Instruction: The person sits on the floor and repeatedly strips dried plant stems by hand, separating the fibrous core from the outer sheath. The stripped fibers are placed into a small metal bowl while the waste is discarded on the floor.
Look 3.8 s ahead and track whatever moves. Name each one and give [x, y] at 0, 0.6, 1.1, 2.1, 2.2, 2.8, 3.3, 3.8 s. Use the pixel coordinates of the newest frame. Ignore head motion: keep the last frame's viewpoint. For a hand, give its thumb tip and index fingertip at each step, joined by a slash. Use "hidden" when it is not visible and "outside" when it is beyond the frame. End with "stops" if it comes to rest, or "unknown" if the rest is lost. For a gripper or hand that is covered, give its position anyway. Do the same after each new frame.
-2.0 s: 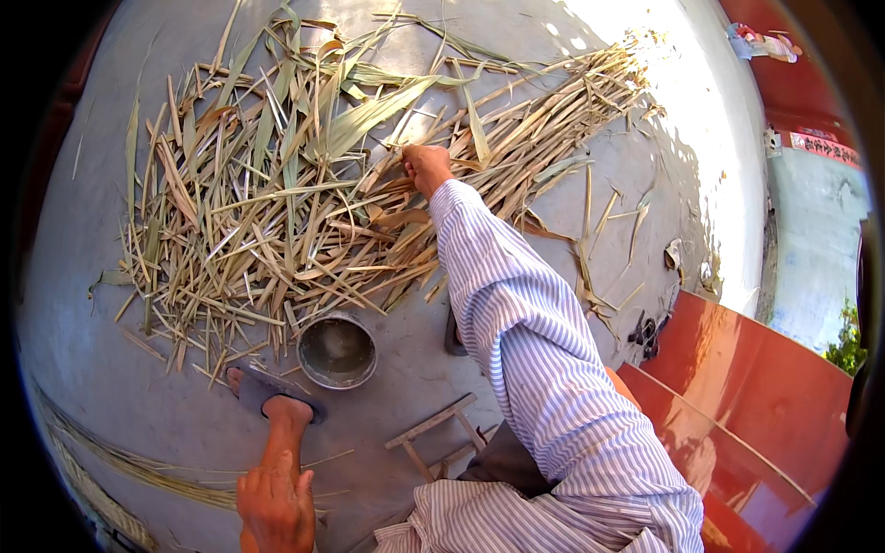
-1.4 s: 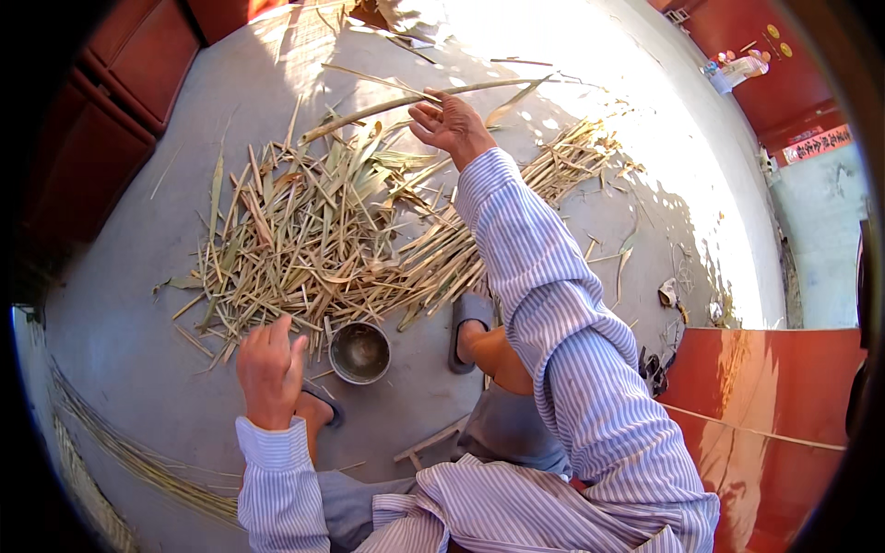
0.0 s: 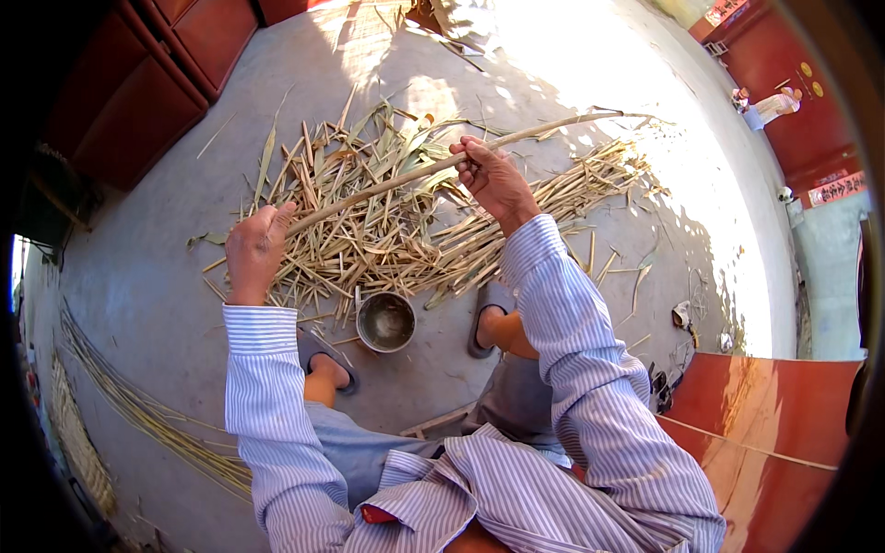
long leafy dried reed stalk: [449, 162] [417, 172] [434, 165] [325, 206] [321, 207] [336, 198] [376, 174] [400, 182]
left hand: [291, 207]/[272, 233] [363, 222]/[330, 228] [333, 230]/[321, 268] [315, 225]/[300, 219] [304, 219]/[293, 217] [240, 248]/[232, 251] [283, 221]/[267, 216] [363, 212]/[337, 207]
right hand: [471, 140]/[461, 143] [457, 137]/[450, 156] [446, 164]/[433, 168] [425, 144]/[414, 141] [433, 141]/[424, 140] [469, 132]/[466, 136] [456, 137]/[450, 144] [424, 160]/[413, 174]

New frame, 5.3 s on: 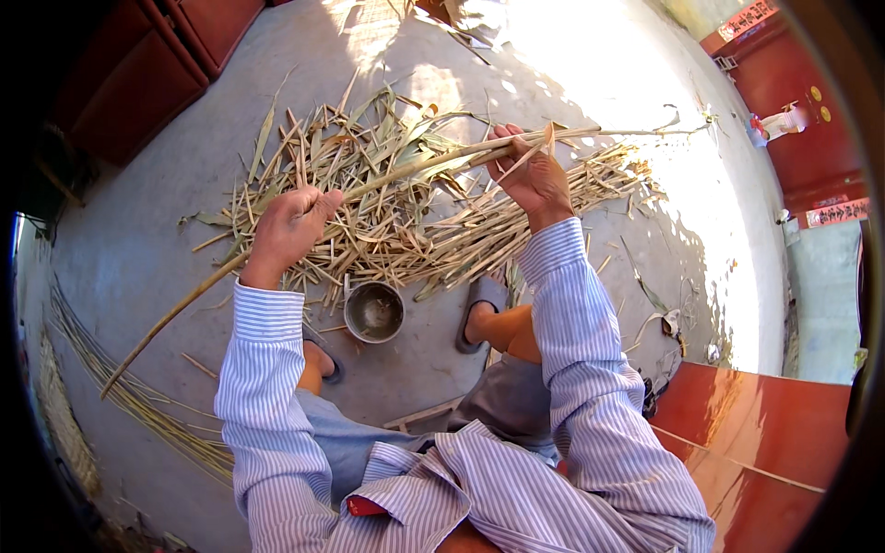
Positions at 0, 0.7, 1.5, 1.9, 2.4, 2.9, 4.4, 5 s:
long leafy dried reed stalk: [376, 182] [349, 183] [369, 205] [379, 195] [361, 197] [355, 183] [342, 207] [372, 201]
left hand: [340, 197]/[323, 215] [255, 213]/[235, 214] [247, 244]/[232, 245] [368, 209]/[350, 215] [349, 214]/[330, 213] [360, 186]/[338, 191] [311, 234]/[288, 243] [357, 217]/[329, 232]
right hand: [519, 135]/[511, 127] [564, 150]/[559, 148] [568, 157]/[557, 155] [516, 129]/[503, 123] [512, 122]/[504, 126] [459, 143]/[451, 148] [513, 116]/[503, 122] [483, 139]/[468, 133]

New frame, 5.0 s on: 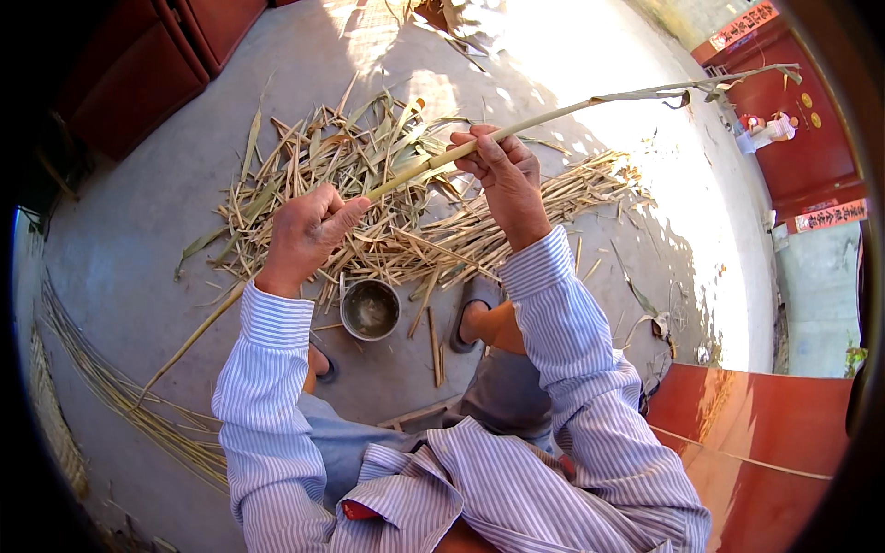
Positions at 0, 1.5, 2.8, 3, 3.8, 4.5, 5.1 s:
long leafy dried reed stalk: [380, 191] [390, 181] [409, 142] [416, 147] [402, 185] [421, 178] [411, 183]
left hand: [367, 205]/[336, 221] [309, 218]/[298, 217] [340, 172]/[326, 170] [351, 176]/[334, 176] [404, 195]/[396, 191] [407, 191]/[394, 181] [390, 197]/[375, 198]
right hand: [487, 135]/[472, 131] [570, 131]/[562, 129] [594, 182]/[588, 184] [598, 196]/[590, 200] [499, 154]/[488, 153] [488, 150]/[471, 150] [502, 143]/[492, 154]

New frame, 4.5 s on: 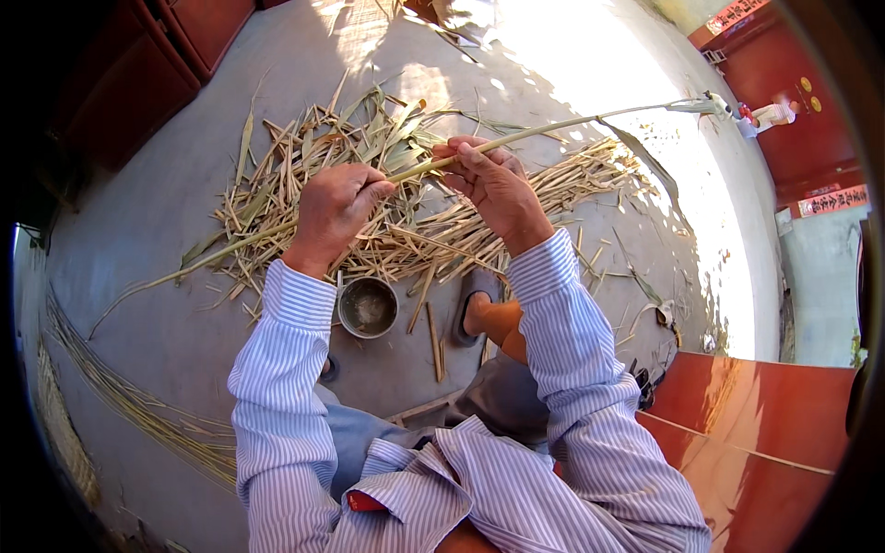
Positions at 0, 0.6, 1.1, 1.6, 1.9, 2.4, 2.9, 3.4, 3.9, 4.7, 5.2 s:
long leafy dried reed stalk: [404, 174] [395, 180] [391, 160] [366, 132] [382, 155] [374, 162] [362, 169] [376, 170] [364, 177] [354, 198] [290, 231]
left hand: [389, 188]/[377, 178] [375, 195]/[360, 197] [351, 178]/[336, 182] [265, 171]/[256, 179] [344, 175]/[324, 176] [344, 180]/[329, 185] [291, 201]/[276, 205] [327, 195]/[313, 197] [327, 199]/[311, 204] [344, 207]/[326, 207] [316, 219]/[303, 220]
right hand: [472, 142]/[455, 143] [487, 134]/[478, 146] [493, 126]/[479, 134] [600, 129]/[592, 124] [588, 131]/[578, 130] [511, 118]/[500, 113] [553, 122]/[546, 127] [546, 127]/[538, 130] [505, 123]/[494, 130] [511, 134]/[504, 146] [611, 164]/[598, 163]

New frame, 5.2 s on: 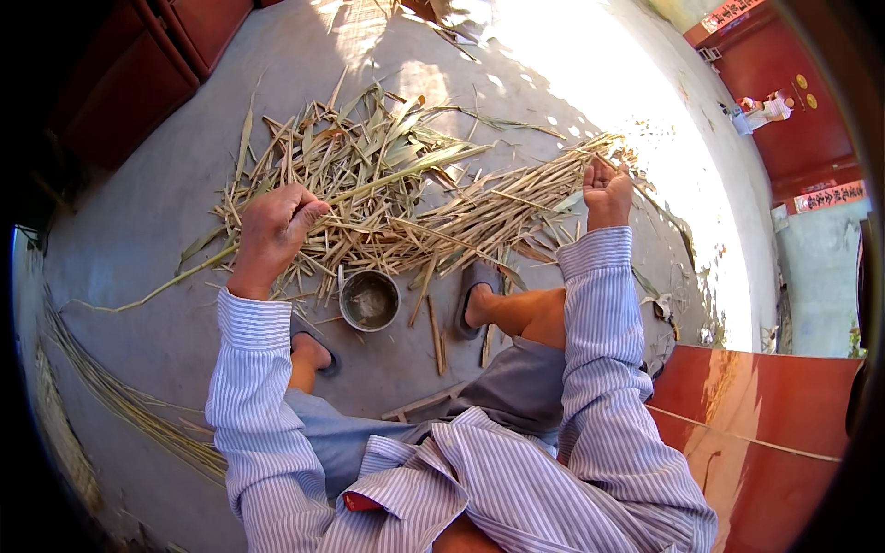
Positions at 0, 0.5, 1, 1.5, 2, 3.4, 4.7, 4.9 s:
long leafy dried reed stalk: [297, 218] [276, 239] [252, 258] [169, 382] [168, 478] hidden hidden hidden
thin brown dried reed stalk: hidden hidden hidden hidden hidden hidden [530, 151] [459, 149]
left hand: [324, 206]/[310, 208] [346, 201]/[330, 208] [331, 225]/[322, 220] [234, 374]/[232, 371] [204, 497]/[200, 485] [384, 296]/[384, 275] [275, 260]/[269, 265] [244, 249]/[237, 240]
right hand: [608, 156]/[595, 155] [474, 125]/[463, 130] [559, 121]/[550, 125] [510, 121]/[503, 126] [514, 122]/[508, 128] [516, 203]/[516, 203] [581, 138]/[568, 143] [549, 118]/[531, 123]

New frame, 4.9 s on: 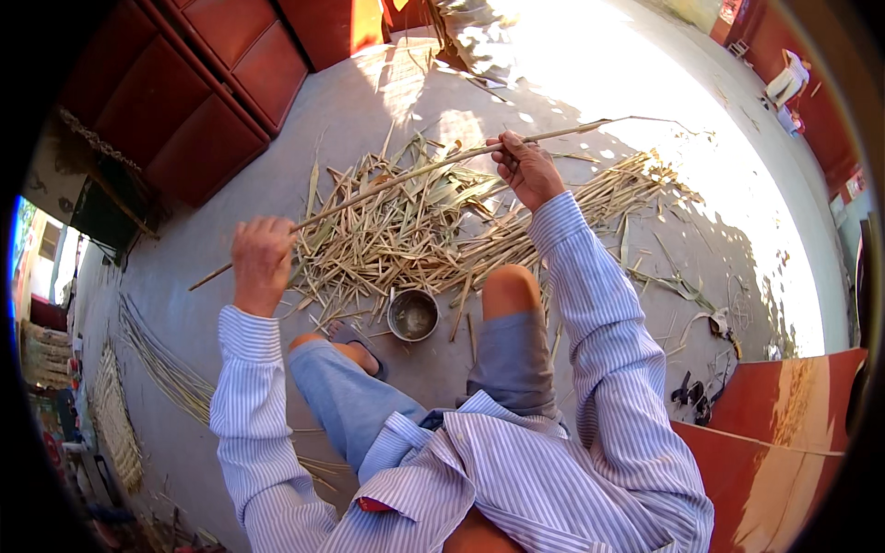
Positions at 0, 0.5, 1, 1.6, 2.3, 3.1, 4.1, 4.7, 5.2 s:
thin brown dried reed stalk: [429, 167] [398, 186] [404, 180] [399, 180] [399, 186] [391, 185] [385, 185] [387, 188] [410, 169]
left hand: [291, 237]/[286, 231] [340, 174]/[330, 174] [369, 180]/[366, 182] [381, 193]/[370, 196] [377, 197]/[370, 197] [374, 197]/[369, 207] [359, 199]/[354, 202] [368, 202]/[358, 204] [323, 212]/[312, 215]
right hand: [511, 132]/[499, 140] [470, 148]/[469, 162] [465, 142]/[462, 147] [437, 151]/[434, 162] [446, 151]/[444, 162] [433, 153]/[425, 156] [497, 133]/[492, 139] [447, 145]/[441, 153] [488, 138]/[486, 147]

